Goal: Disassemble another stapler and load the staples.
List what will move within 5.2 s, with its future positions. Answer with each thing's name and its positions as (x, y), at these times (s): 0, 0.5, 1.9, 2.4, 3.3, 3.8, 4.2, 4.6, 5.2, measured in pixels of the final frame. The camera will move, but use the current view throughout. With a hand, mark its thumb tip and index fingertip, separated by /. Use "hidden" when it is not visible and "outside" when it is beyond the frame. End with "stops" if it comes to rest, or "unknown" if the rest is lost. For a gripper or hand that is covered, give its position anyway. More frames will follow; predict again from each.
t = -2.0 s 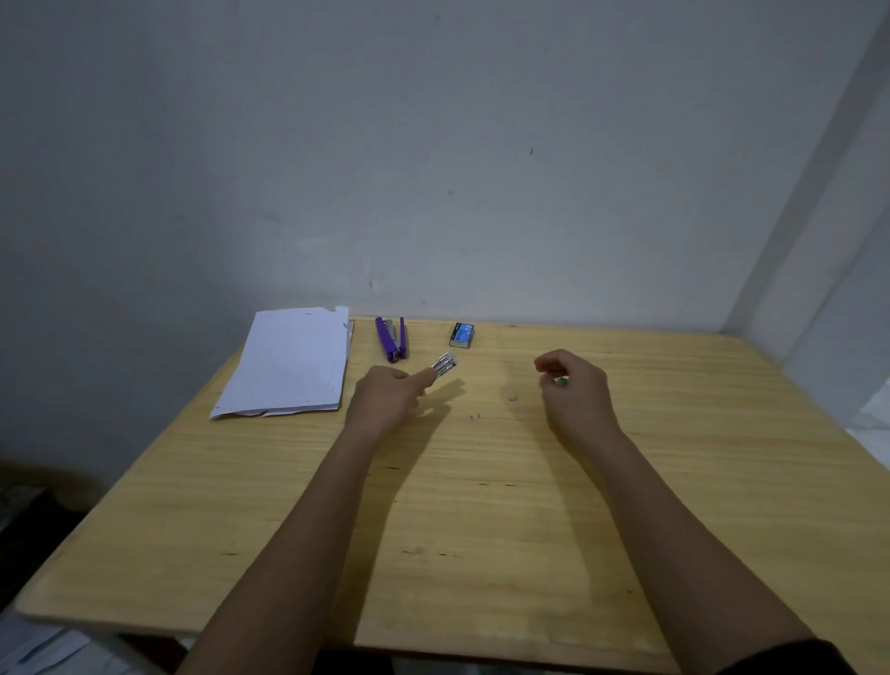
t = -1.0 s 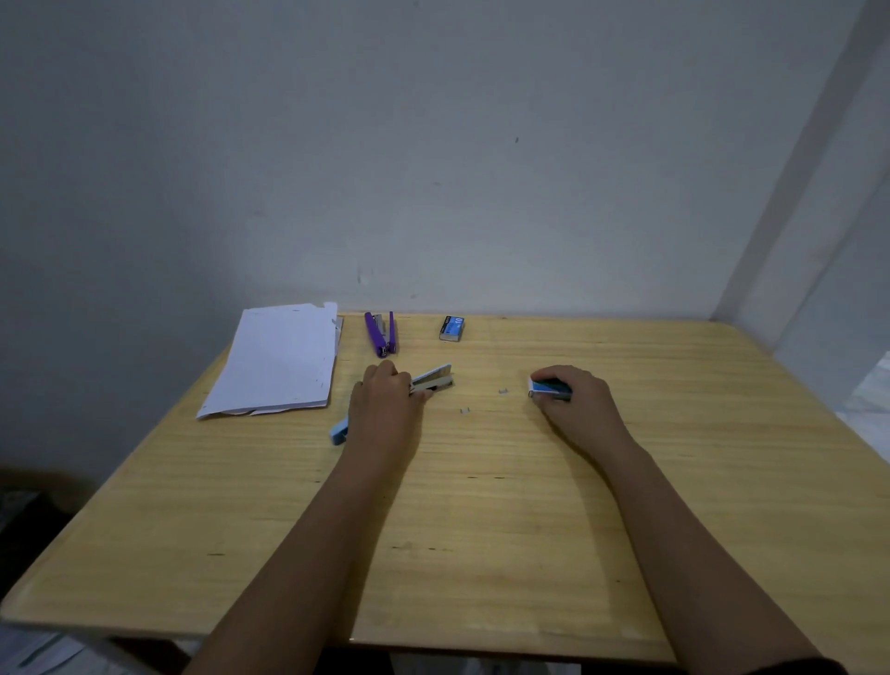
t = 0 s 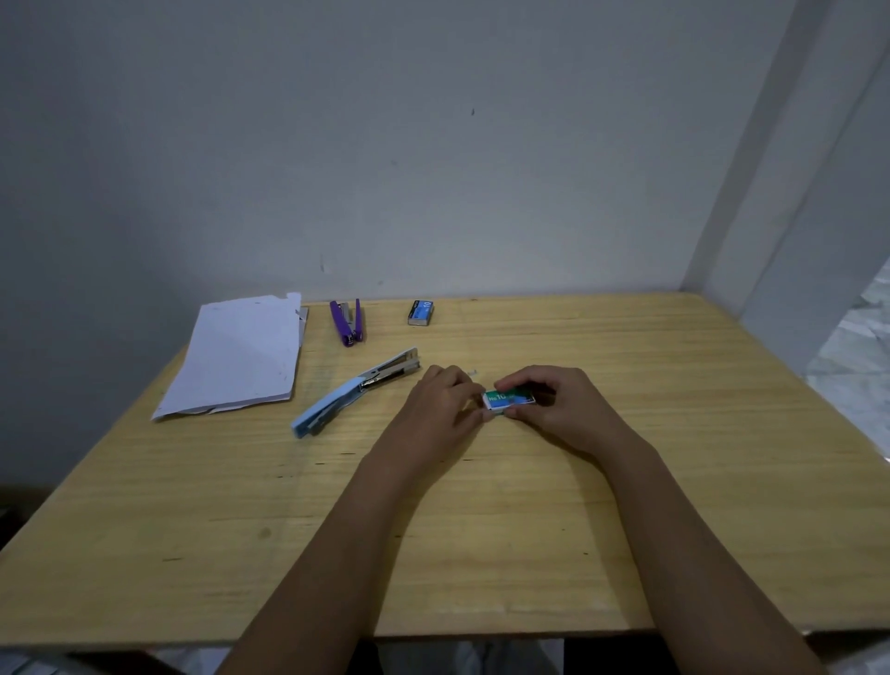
green staple box: (508, 399) (519, 400) (491, 409) (505, 399) (505, 389) (496, 393) (494, 395) (488, 402) (488, 405)
left hand: (491, 403)/(488, 378) (472, 411)/(476, 391) (472, 415)/(470, 398) (473, 412)/(477, 382) (468, 401)/(473, 379) (473, 405)/(471, 384) stops
right hand: (507, 410)/(496, 387) (520, 408)/(509, 388) (497, 385)/(487, 388) (519, 410)/(502, 382) (513, 399)/(499, 370) (476, 402)/(472, 396) (476, 407)/(480, 406) (483, 399)/(479, 406) (478, 396)/(476, 398)

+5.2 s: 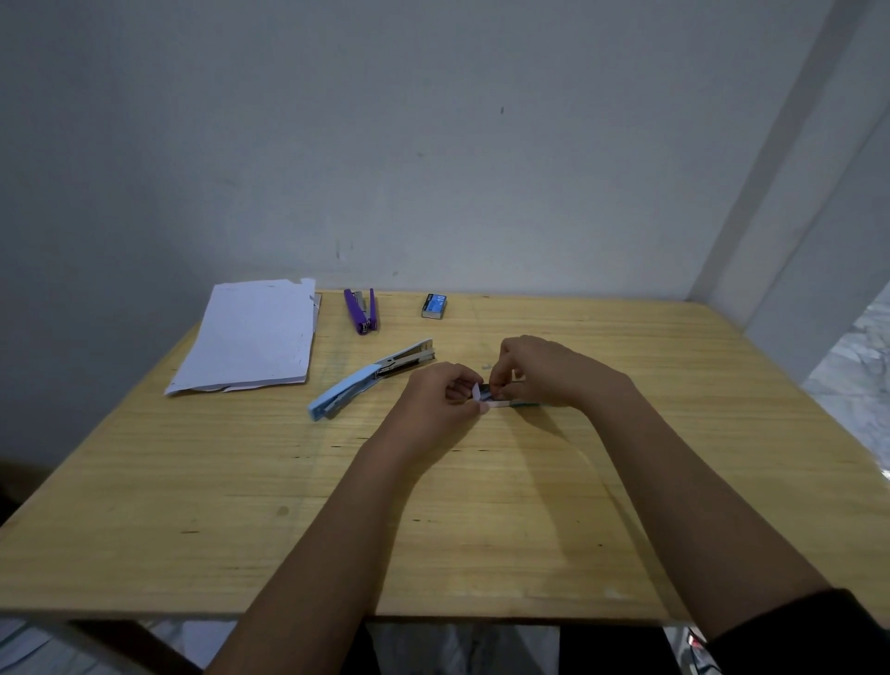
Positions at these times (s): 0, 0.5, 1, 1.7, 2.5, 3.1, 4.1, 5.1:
light blue stapler: (371, 374) (371, 374) (371, 374) (371, 374) (371, 374) (394, 368) (439, 382) (445, 386)
green staple box: (503, 398) (521, 393) (523, 392) (520, 396) (528, 377) (551, 370) stops
small strip of staples: hidden (515, 368) hidden hidden hidden hidden (513, 368) (486, 378)
left hand: (488, 400)/(487, 378) (488, 400)/(487, 375) (483, 391)/(491, 380) (490, 396)/(494, 386) (450, 362)/(453, 351) (410, 363)/(396, 351) (467, 367)/(436, 390) (466, 369)/(446, 392)
right hand: (494, 390)/(491, 391) (506, 367)/(508, 369) (526, 386)/(518, 371) (520, 404)/(514, 376) (522, 388)/(523, 367) (528, 371)/(520, 352) (513, 370)/(509, 361) (484, 383)/(483, 370)

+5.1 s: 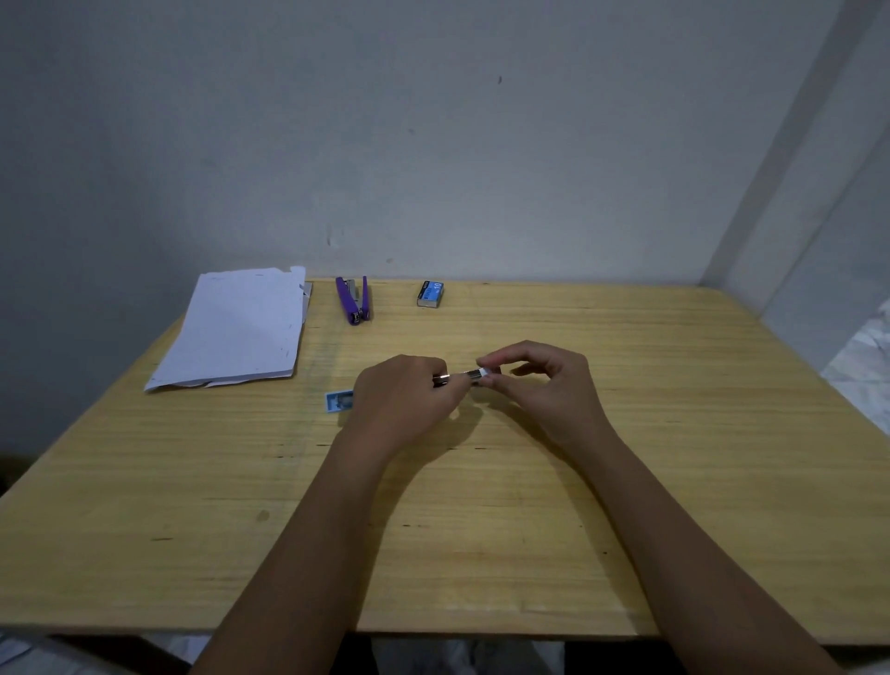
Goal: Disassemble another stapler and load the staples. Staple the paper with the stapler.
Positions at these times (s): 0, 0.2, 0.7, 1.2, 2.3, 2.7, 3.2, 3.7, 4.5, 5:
light blue stapler: (438, 380) (443, 380) (444, 381) (446, 381) (504, 342) (474, 348) (467, 348) (341, 250) (286, 301) (362, 251)
white paper sheets: (236, 328) (236, 328) (236, 328) (236, 328) (236, 328) (236, 328) (236, 328) (236, 328) (231, 331) (260, 310)
left hand: (462, 361)/(441, 386) (469, 362)/(446, 389) (466, 362)/(445, 387) (468, 363)/(446, 392) (461, 353)/(454, 336) (469, 342)/(467, 343) (456, 326)/(460, 342) (232, 312)/(197, 309) (188, 315)/(183, 318) (195, 303)/(200, 300)
right hand: (480, 377)/(479, 363) (476, 380)/(477, 364) (477, 383)/(480, 370) (511, 346)/(499, 331) (584, 323)/(567, 314) (499, 359)/(487, 321) (474, 377)/(476, 322) (339, 278)/(330, 263) (284, 328)/(298, 319) (317, 268)/(324, 267)

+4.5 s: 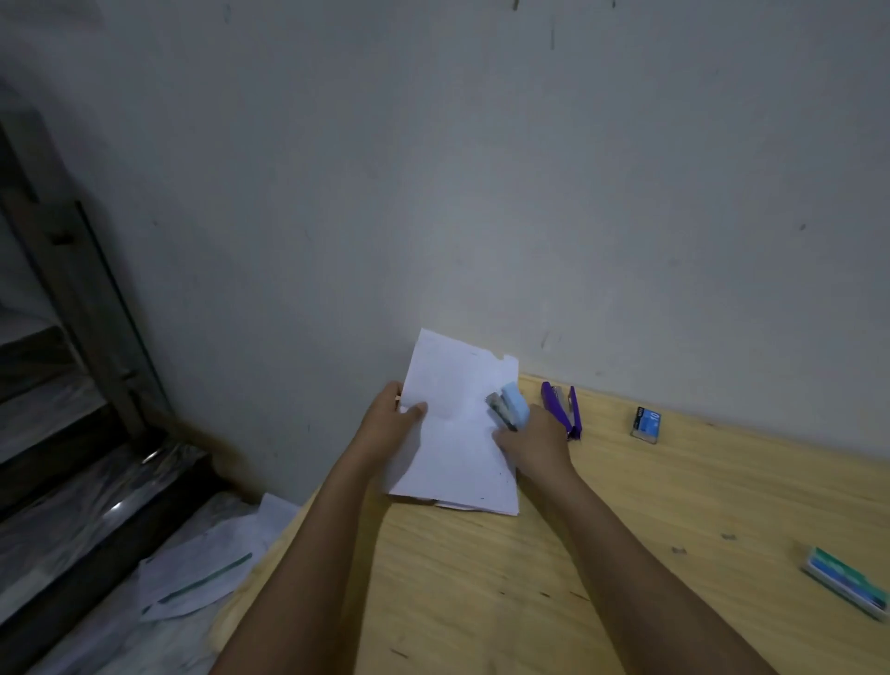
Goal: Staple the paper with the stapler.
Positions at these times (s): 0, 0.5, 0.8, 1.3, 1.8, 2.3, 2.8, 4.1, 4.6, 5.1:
light blue stapler: (510, 408) (620, 392) (657, 416) (735, 430) (756, 457) (758, 468) (696, 498) (666, 536) (671, 531) (746, 513)
white paper sheets: (456, 425) (508, 428) (548, 440) (610, 431) (594, 422) (625, 422) (602, 400) (627, 406) (623, 409) (640, 457)
left hand: (423, 400)/(417, 400) (445, 401)/(457, 405) (476, 405)/(496, 418) (545, 430)/(534, 406) (559, 435)/(561, 414) (632, 493)/(599, 444) (580, 461)/(576, 451) (599, 472)/(592, 462) (601, 472)/(590, 466) (588, 475)/(579, 472)
right hand: (499, 430)/(511, 423) (564, 394)/(562, 389) (596, 417)/(594, 417) (657, 438)/(693, 435) (677, 449)/(703, 452) (677, 447)/(703, 456) (705, 456)/(664, 479) (647, 481)/(630, 492) (652, 476)/(635, 491) (712, 462)/(701, 495)

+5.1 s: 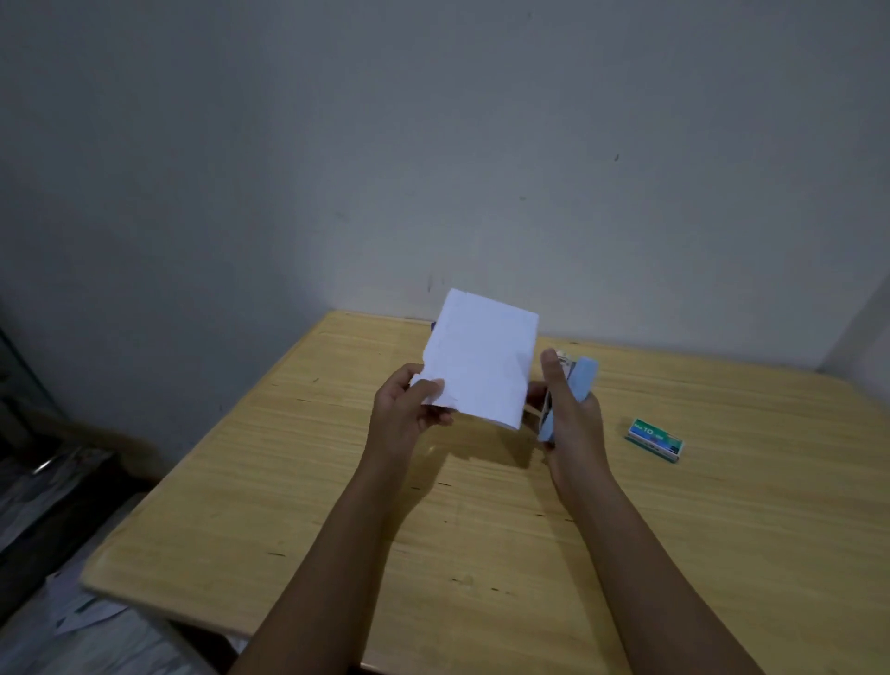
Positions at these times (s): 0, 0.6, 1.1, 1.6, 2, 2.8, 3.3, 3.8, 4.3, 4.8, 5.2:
light blue stapler: (567, 391) (567, 385) (588, 386) (509, 422) (498, 424) (501, 421) (521, 422) (534, 419) (495, 365) (478, 332) (475, 340)
white paper sheets: (480, 356) (486, 389) (512, 351) (463, 319) (494, 336) (497, 333) (472, 341) (405, 345) (349, 327) (379, 356) (365, 360)
left hand: (446, 383)/(437, 380) (461, 392)/(460, 376) (485, 399)/(477, 372) (430, 365)/(431, 387) (448, 369)/(443, 395) (447, 375)/(439, 366) (437, 378)/(429, 373) (395, 380)/(386, 371) (328, 347)/(312, 337) (368, 361)/(357, 333) (444, 338)/(442, 342)
right hand: (541, 355)/(535, 385) (511, 403)/(529, 385) (529, 380)/(553, 378) (493, 378)/(489, 422) (478, 384)/(472, 417) (482, 386)/(490, 417) (497, 375)/(496, 424) (528, 372)/(508, 393) (483, 350)/(479, 349) (477, 338)/(486, 333) (475, 346)/(485, 341)

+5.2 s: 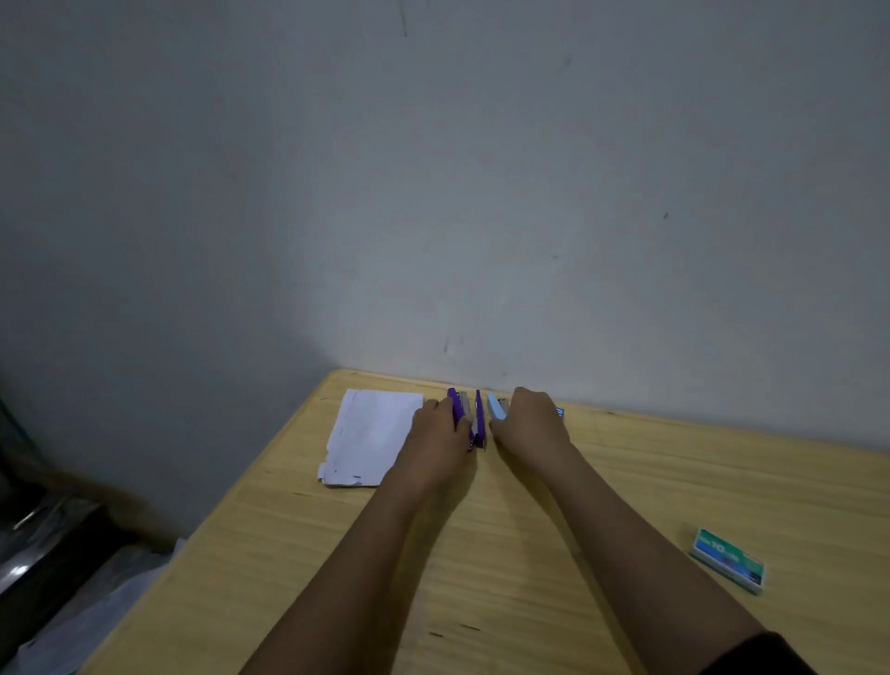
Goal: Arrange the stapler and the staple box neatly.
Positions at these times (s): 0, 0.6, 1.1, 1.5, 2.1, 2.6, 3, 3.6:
green staple box: (727, 560) (727, 560) (727, 560) (722, 545) (582, 430) (574, 426) (580, 435) (580, 435)
left hand: (464, 411)/(460, 414) (462, 405)/(465, 403) (498, 457)/(490, 428) (530, 491)/(517, 452) (528, 490)/(516, 448) (526, 491)/(514, 449) (525, 495)/(515, 454) (518, 497)/(513, 460)
right hand: (499, 420)/(510, 413) (488, 436)/(508, 430) (638, 473)/(641, 455) (726, 559)/(711, 517) (591, 442)/(585, 418) (580, 443)/(581, 414) (614, 517)/(609, 487) (580, 501)/(558, 496)

